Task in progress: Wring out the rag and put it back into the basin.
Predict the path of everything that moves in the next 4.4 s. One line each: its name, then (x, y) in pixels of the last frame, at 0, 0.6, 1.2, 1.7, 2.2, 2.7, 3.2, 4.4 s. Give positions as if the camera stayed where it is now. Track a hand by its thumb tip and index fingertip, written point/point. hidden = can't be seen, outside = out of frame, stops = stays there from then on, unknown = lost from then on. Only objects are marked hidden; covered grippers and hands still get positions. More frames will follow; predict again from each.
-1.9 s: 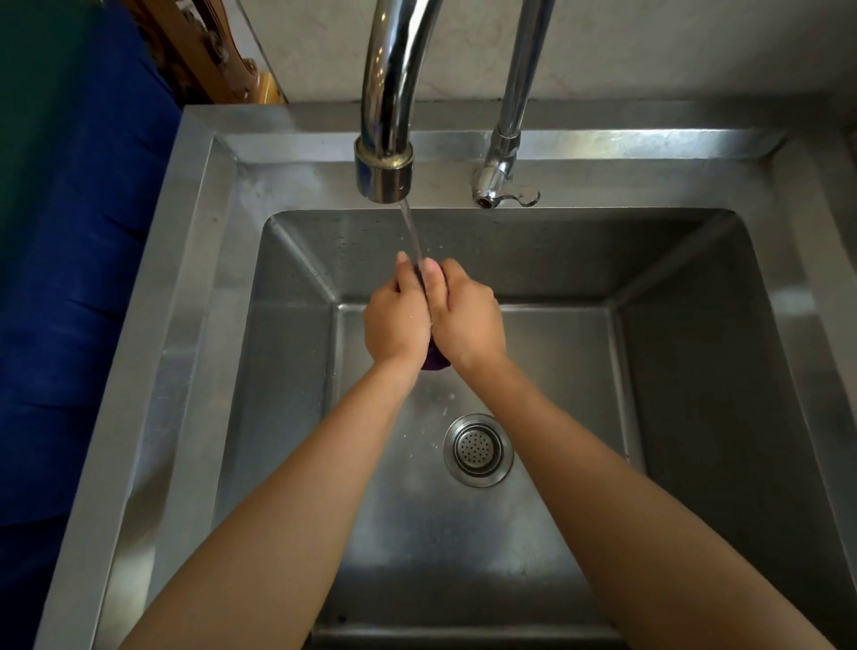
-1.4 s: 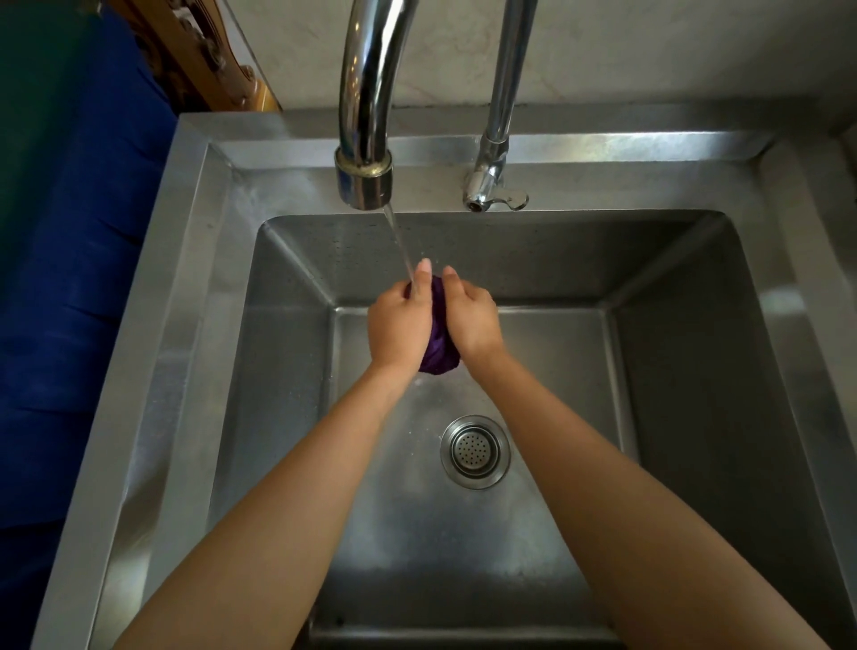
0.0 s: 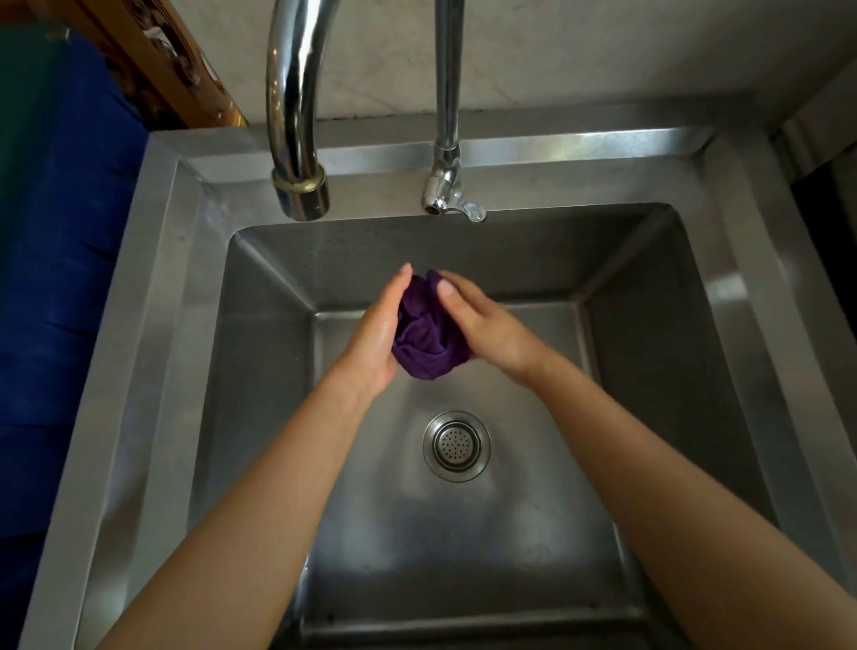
purple rag: (428, 328) (524, 366) (529, 378) (513, 377) (510, 387) (512, 389) (503, 403) (502, 381)
left hand: (417, 268)/(449, 282) (547, 421)/(528, 340) (552, 405)/(554, 399) (541, 417)/(533, 417) (532, 423)/(525, 426) (546, 420)/(532, 427) (471, 342)/(504, 391) (489, 383)/(493, 369)
right hand: (436, 285)/(428, 278) (520, 309)/(515, 300) (515, 336)/(511, 305) (500, 302)/(493, 312) (491, 318)/(513, 339) (504, 311)/(510, 334) (487, 350)/(486, 377) (521, 362)/(513, 352)

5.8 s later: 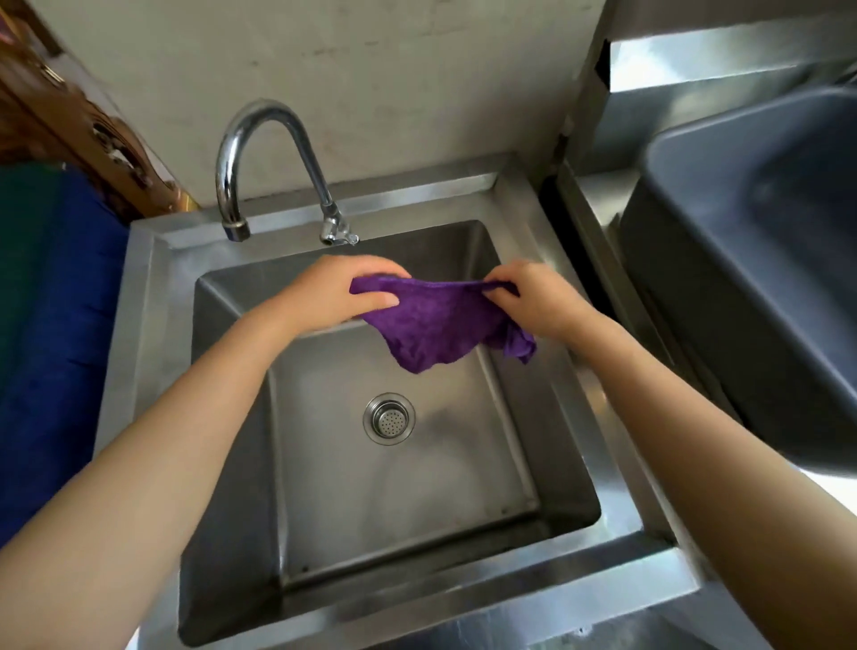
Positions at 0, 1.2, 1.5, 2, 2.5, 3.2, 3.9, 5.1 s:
purple rag: (439, 319) (371, 309) (407, 280) (448, 275) (439, 330) (491, 280) outside (787, 299)
left hand: (399, 301)/(410, 279) (453, 183)/(473, 175) (368, 146)/(377, 133) (345, 199)/(339, 202) (504, 239)/(499, 250) (485, 135)/(517, 136) outside (740, 245)/(728, 247)
right hand: (487, 286)/(480, 289) (447, 258)/(421, 223) (486, 285)/(488, 285) (556, 180)/(559, 191) (499, 201)/(482, 204) (568, 246)/(580, 227) outside (841, 253)/(849, 222)

